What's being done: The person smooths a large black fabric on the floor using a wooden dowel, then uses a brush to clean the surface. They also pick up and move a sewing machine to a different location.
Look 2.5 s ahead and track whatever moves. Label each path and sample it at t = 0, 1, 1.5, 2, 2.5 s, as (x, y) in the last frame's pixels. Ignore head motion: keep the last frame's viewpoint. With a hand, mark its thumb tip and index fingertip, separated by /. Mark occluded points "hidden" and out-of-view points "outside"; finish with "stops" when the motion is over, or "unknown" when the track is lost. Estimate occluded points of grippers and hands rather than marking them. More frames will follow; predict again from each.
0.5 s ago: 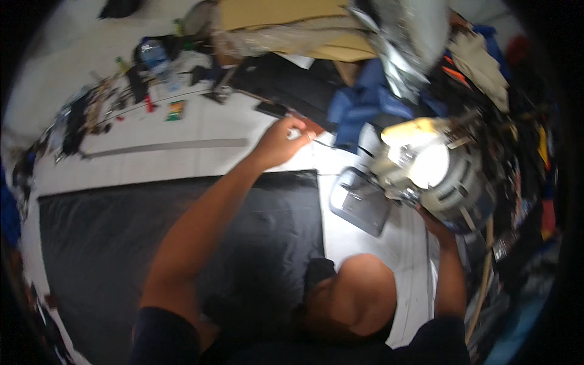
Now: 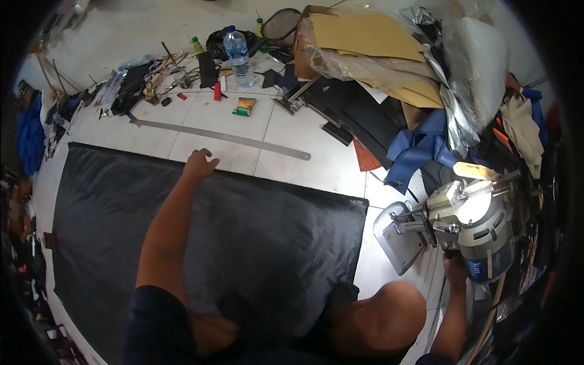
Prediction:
left hand: (218, 162)/(209, 156) (209, 141)/(193, 140) (210, 147)/(193, 146) (214, 154)/(196, 150) (216, 150)/(197, 149)
right hand: (446, 255)/(455, 247) (379, 246)/(382, 241) (242, 60)/(252, 53) (227, 37)/(242, 34) (225, 31)/(236, 23)

